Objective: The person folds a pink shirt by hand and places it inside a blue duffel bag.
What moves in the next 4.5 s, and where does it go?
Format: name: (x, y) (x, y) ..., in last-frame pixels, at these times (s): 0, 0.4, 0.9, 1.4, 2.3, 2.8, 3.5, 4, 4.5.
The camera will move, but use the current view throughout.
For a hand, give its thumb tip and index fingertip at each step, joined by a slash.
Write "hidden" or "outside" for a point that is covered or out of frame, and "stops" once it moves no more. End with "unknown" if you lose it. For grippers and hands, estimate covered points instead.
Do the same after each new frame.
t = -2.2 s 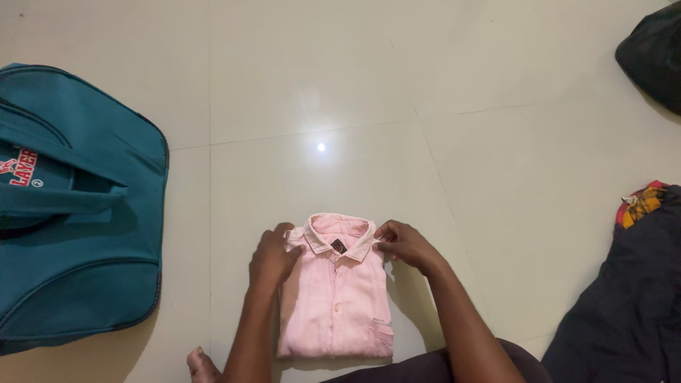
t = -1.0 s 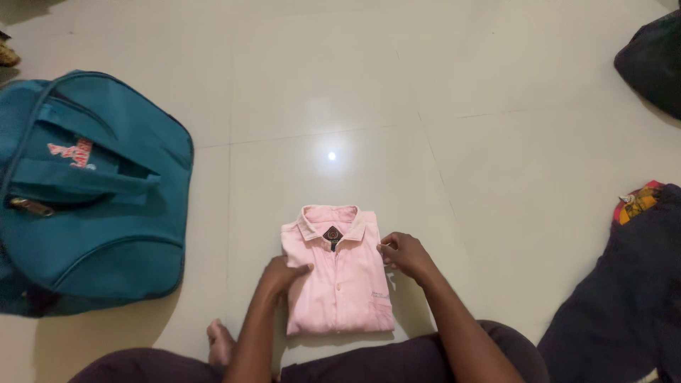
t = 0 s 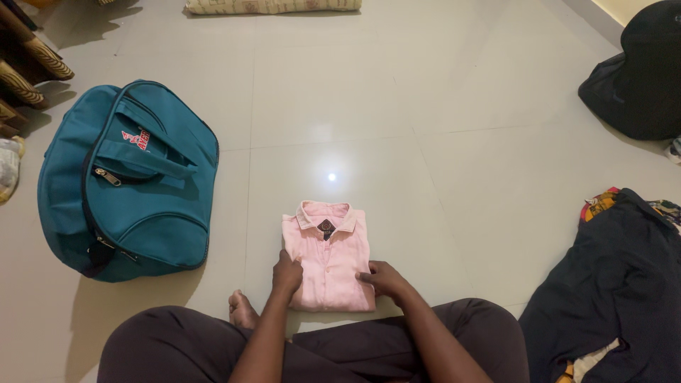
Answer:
left hand: (298, 258)/(288, 255) (311, 259)/(296, 252) (299, 224)/(296, 221) (302, 220)/(301, 219) (310, 269)/(294, 268) (304, 276)/(297, 282) (310, 282)/(300, 278) (307, 265)/(296, 259) (328, 237)/(328, 229)
right hand: (359, 275)/(360, 278) (380, 268)/(385, 273) (367, 236)/(373, 237) (370, 233)/(366, 233) (370, 264)/(382, 269) (374, 264)/(373, 261) (371, 271)/(380, 274) (378, 265)/(379, 263) (348, 241)/(343, 234)

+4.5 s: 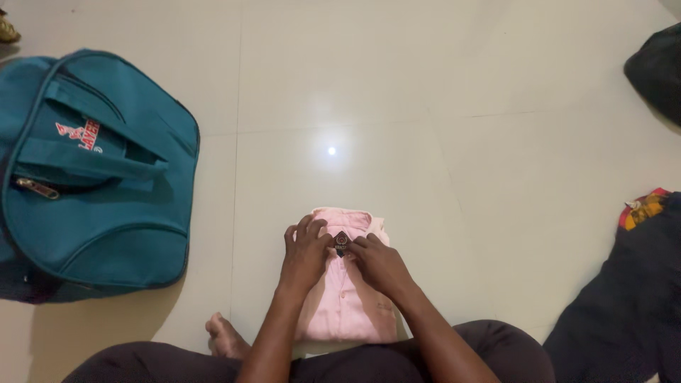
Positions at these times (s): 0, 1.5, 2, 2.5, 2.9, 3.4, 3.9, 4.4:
left hand: (331, 253)/(332, 244) (344, 260)/(340, 245) (316, 246)/(302, 227) (300, 228)/(293, 232) (300, 236)/(277, 239) (308, 319)/(287, 314) (318, 295)/(284, 298) (323, 289)/(302, 273)
right hand: (355, 258)/(348, 249) (373, 238)/(372, 230) (380, 242)/(392, 235) (374, 238)/(382, 227) (378, 232)/(383, 229) (378, 272)/(384, 269) (374, 277)/(381, 276) (368, 275)/(384, 254)

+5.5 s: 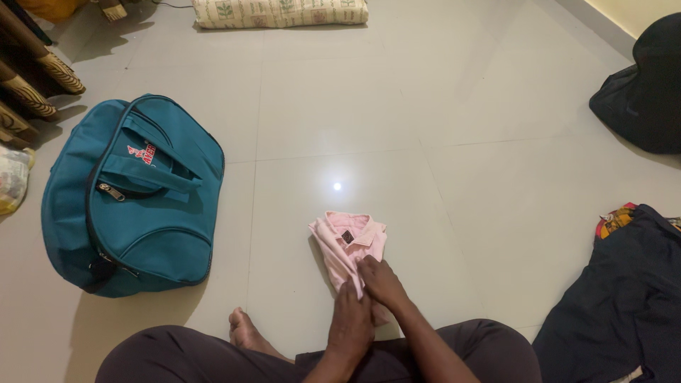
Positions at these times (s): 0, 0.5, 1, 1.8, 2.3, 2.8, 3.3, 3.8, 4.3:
pink collared shirt: (351, 261) (350, 266) (348, 268) (350, 268) (388, 260) (424, 250) (301, 223) (245, 205) (258, 217)
teal blue duffel bag: (134, 197) (134, 197) (133, 186) (172, 192) (264, 207) (273, 218) (254, 229) (271, 232) (273, 231)
left hand: (368, 310)/(363, 285) (334, 281)/(340, 268) (125, 202)/(93, 191) (237, 192)/(211, 163) (347, 227)/(338, 203) (228, 198)/(200, 170) (204, 235)/(192, 210) (198, 242)/(177, 218) (198, 245)/(177, 219)
right hand: (357, 263)/(362, 266) (354, 265)/(361, 271) (351, 272)/(361, 271) (353, 271)/(364, 270) (386, 264)/(392, 260) (427, 253)/(434, 249) (326, 231)/(336, 232) (251, 200)/(268, 200) (247, 216)/(257, 212)

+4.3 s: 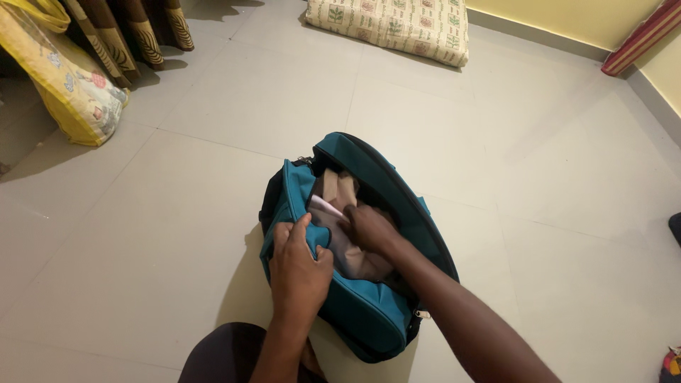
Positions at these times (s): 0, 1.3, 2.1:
right hand: (341, 225)/(347, 222) (355, 218)/(369, 203) (352, 213)/(361, 195)

